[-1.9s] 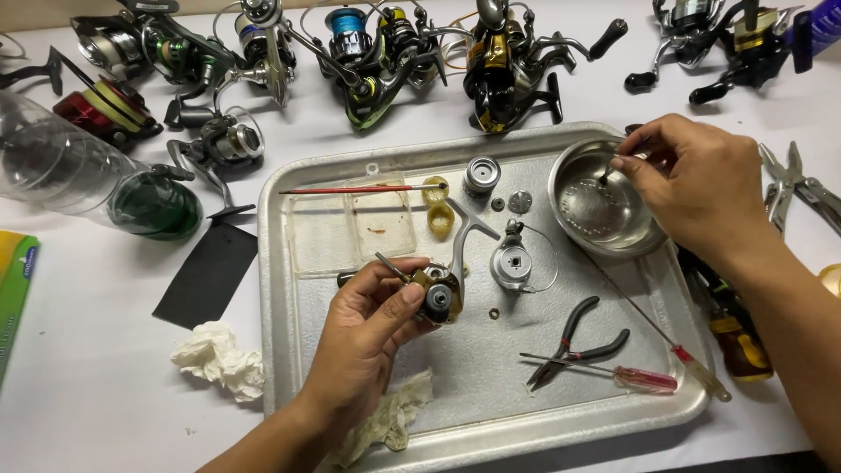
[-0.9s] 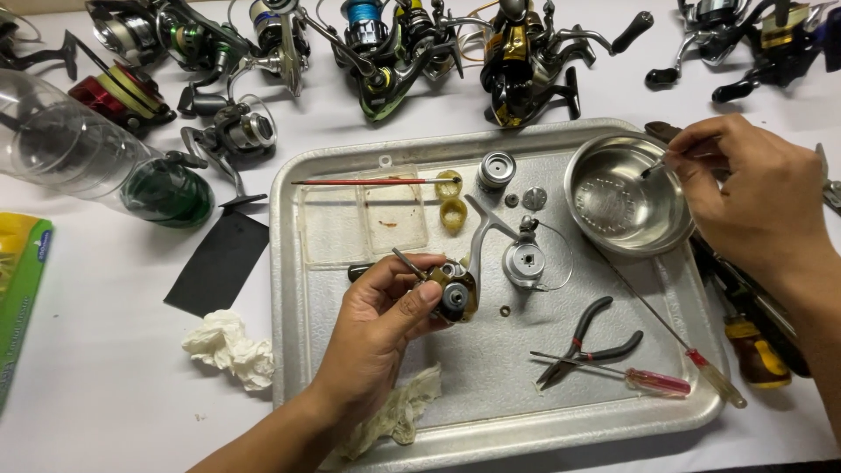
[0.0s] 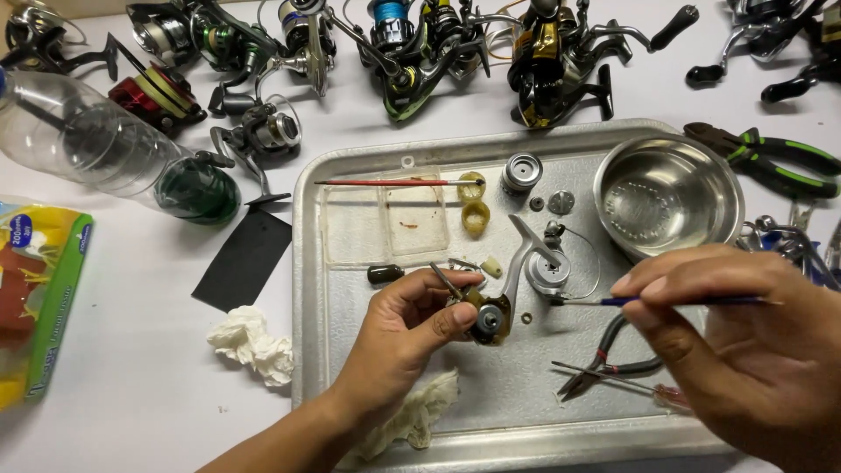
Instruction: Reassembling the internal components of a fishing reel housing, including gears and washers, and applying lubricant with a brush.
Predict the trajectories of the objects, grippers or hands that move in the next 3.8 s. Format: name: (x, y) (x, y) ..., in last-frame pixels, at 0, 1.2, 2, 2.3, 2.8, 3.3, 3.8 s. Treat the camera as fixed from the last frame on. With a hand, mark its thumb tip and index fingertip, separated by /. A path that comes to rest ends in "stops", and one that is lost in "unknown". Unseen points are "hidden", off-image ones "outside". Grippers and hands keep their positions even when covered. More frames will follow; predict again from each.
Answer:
open silver fishing reel housing with gears: (493, 306) (504, 329) (510, 328) (511, 327) (513, 329) (512, 334) (511, 336)
blue-handled small brush: (654, 301) (609, 364) (591, 385) (581, 385) (609, 360) (611, 359) (625, 337)
left hand: (473, 311)/(479, 286) (487, 325)/(495, 307) (494, 334)/(502, 306) (495, 341)/(499, 307) (495, 339)/(499, 307) (491, 329)/(502, 309) (488, 326)/(500, 310)
right hand: (636, 313)/(665, 296) (582, 372)/(596, 363) (562, 383)/(573, 381) (551, 383)/(563, 378) (582, 362)/(599, 358) (583, 364)/(596, 351) (599, 342)/(623, 331)

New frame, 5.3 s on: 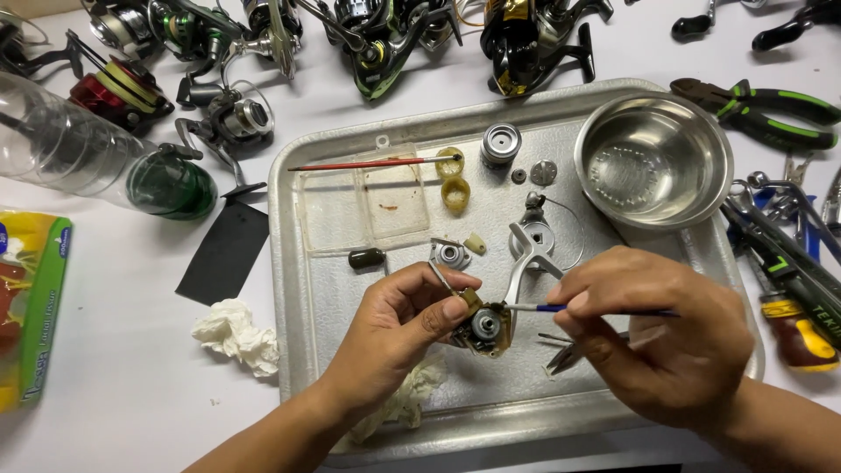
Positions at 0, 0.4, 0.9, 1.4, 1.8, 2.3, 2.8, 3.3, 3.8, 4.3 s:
blue-handled small brush: (589, 309) (622, 294) (600, 317) (625, 328) (616, 321) (631, 311) (601, 343) (616, 325) (620, 338) (647, 322)
left hand: (463, 304)/(477, 288) (463, 302)/(476, 288) (468, 308)/(477, 289) (454, 295)/(464, 286) (464, 339)/(465, 293) (480, 355)/(467, 300) (488, 364)/(479, 310) (488, 360)/(479, 308) (476, 350)/(467, 306) (457, 330)/(445, 290)
right hand: (566, 318)/(581, 308) (600, 294)/(628, 282) (574, 317)/(595, 309) (604, 327)/(622, 310) (592, 327)/(602, 304) (609, 309)/(644, 299) (583, 354)/(598, 340) (606, 330)/(630, 320) (615, 345)/(643, 332) (631, 321)/(658, 307)

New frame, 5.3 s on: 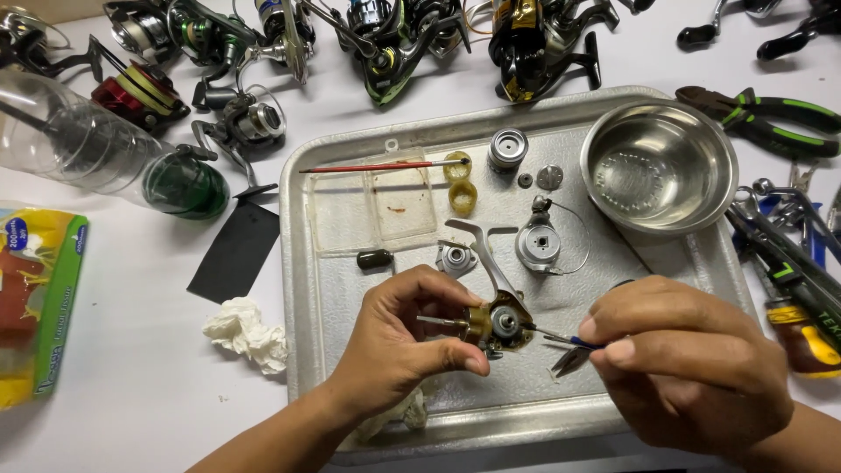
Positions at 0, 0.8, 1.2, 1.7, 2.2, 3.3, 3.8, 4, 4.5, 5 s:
open silver fishing reel housing with gears: (503, 314) (501, 318) (498, 320) (498, 320) (506, 316) (505, 314) (509, 318) (512, 322) (515, 330) (517, 331)
blue-handled small brush: (614, 351) (635, 370) (619, 358) (611, 358) (628, 351) (664, 331) (634, 345) (628, 329) (611, 349) (606, 344)
left hand: (487, 368)/(468, 311) (487, 371)/(462, 314) (488, 366)/(460, 315) (489, 365)/(460, 316) (494, 365)/(472, 314) (486, 352)/(469, 307) (486, 354)/(477, 307) (489, 356)/(480, 309) (499, 360)/(494, 318) (499, 360)/(494, 318)
right hand: (607, 363)/(627, 351) (643, 382)/(672, 374) (612, 363)/(634, 357) (606, 366)/(632, 360) (624, 351)/(640, 350) (645, 319)/(670, 312) (614, 345)/(641, 334) (614, 328)/(632, 323) (591, 355)/(597, 337) (581, 348)/(592, 335)

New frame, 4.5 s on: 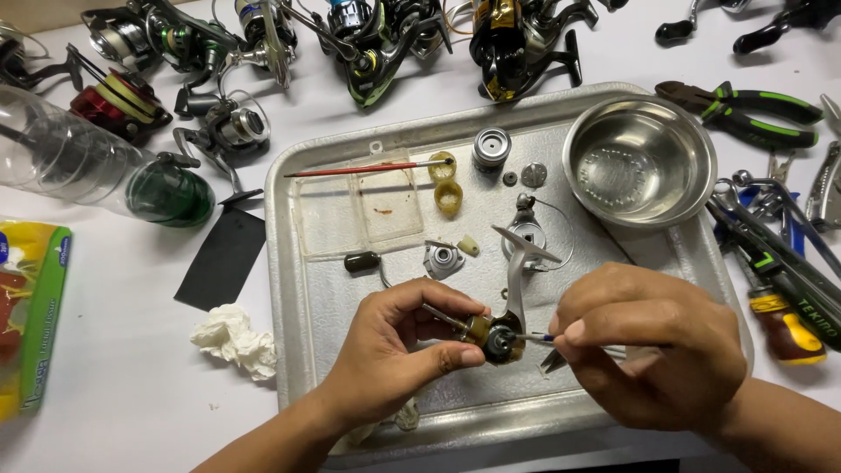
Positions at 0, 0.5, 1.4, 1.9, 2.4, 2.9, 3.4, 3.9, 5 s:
open silver fishing reel housing with gears: (501, 328) (502, 329) (495, 318) (496, 318) (503, 326) (495, 317) (494, 316) (459, 294) (459, 304)
blue-handled small brush: (591, 344) (586, 339) (594, 342) (590, 332) (602, 318) (609, 331) (592, 334) (717, 264) (710, 147)
left hand: (485, 358)/(480, 317) (485, 358)/(480, 317) (479, 365)/(464, 312) (481, 363)/(465, 310) (482, 361)/(476, 311) (471, 338)/(470, 298) (470, 337)/(462, 300) (417, 307)/(431, 275) (428, 287)/(451, 250)
right hand: (572, 350)/(577, 332) (563, 344)/(572, 331) (570, 346)/(588, 333) (562, 331)/(580, 319) (576, 324)/(600, 309) (588, 333)/(610, 319) (567, 339)/(586, 328) (716, 260)/(756, 251) (694, 135)/(724, 127)

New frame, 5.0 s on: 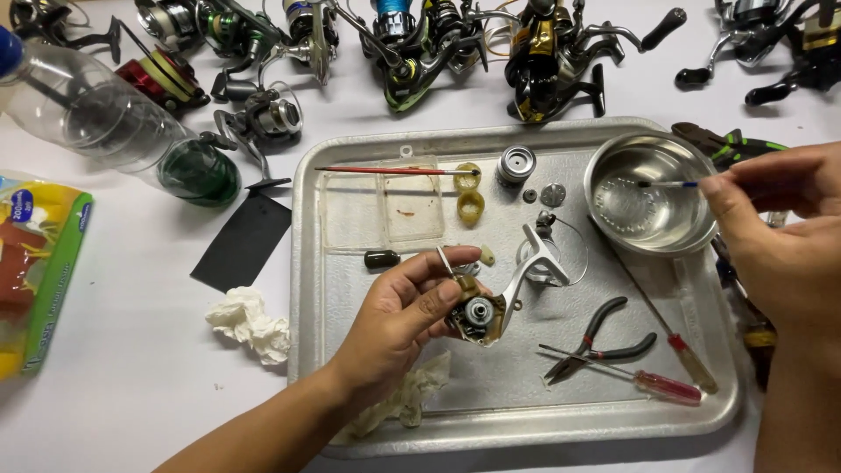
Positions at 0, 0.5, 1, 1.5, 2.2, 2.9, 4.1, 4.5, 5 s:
open silver fishing reel housing with gears: (482, 306) (487, 316) (493, 324) (499, 331) (506, 336) (510, 336) (495, 324) stops
blue-handled small brush: (725, 185) (760, 189) (774, 286) (650, 349) (605, 377) (638, 323) (733, 186) (717, 210) (688, 208)
left hand: (457, 287)/(477, 255) (459, 295)/(483, 269) (467, 298)/(492, 277) (480, 313)/(480, 300) (489, 333)/(484, 310) (490, 329)/(500, 301) (473, 308)/(484, 290) (476, 310)/(484, 291) (479, 312)/(483, 299)
right hand: (712, 172)/(740, 169) (776, 186)/(766, 189) (790, 301)/(794, 298) (668, 357)/(687, 337) (596, 387)/(603, 378) (639, 321)/(668, 325) (710, 175)/(750, 198) (684, 204)/(713, 207) (663, 207)/(685, 196)

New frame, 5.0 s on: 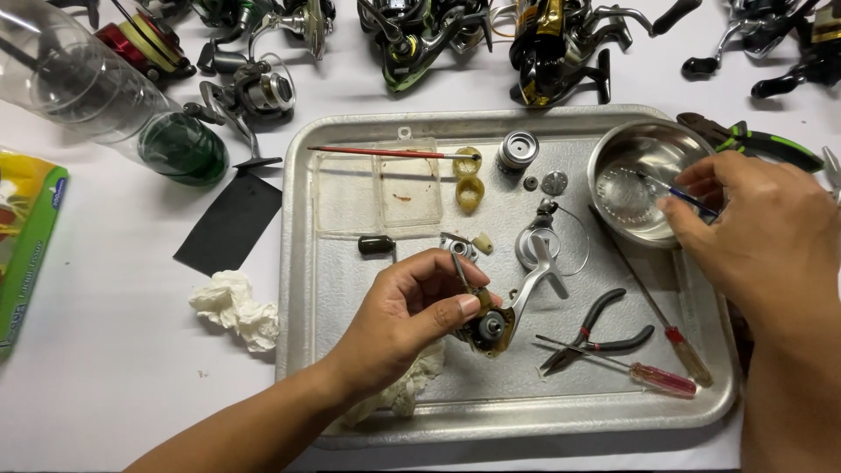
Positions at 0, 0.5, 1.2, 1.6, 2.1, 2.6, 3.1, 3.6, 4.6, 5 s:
open silver fishing reel housing with gears: (494, 318) (506, 324) (506, 338) (507, 339) (512, 329) (509, 327) (484, 292) (453, 282) (424, 292) (429, 295)
left hand: (477, 303)/(481, 289) (494, 323)/(488, 300) (504, 345)/(495, 317) (504, 341)/(496, 320) (506, 344)/(498, 291) (503, 345)/(498, 299) (476, 291)/(482, 258) (451, 275)/(463, 246) (436, 262)/(450, 258) (443, 269)/(450, 264)
right hand: (665, 200)/(688, 189) (554, 334)/(557, 320) (519, 349)/(524, 342) (520, 348)/(524, 342) (521, 354)/(534, 335) (575, 325)/(574, 292) (550, 347)/(564, 323) (633, 305)/(631, 283) (646, 393)/(659, 385) (647, 387)/(653, 368)

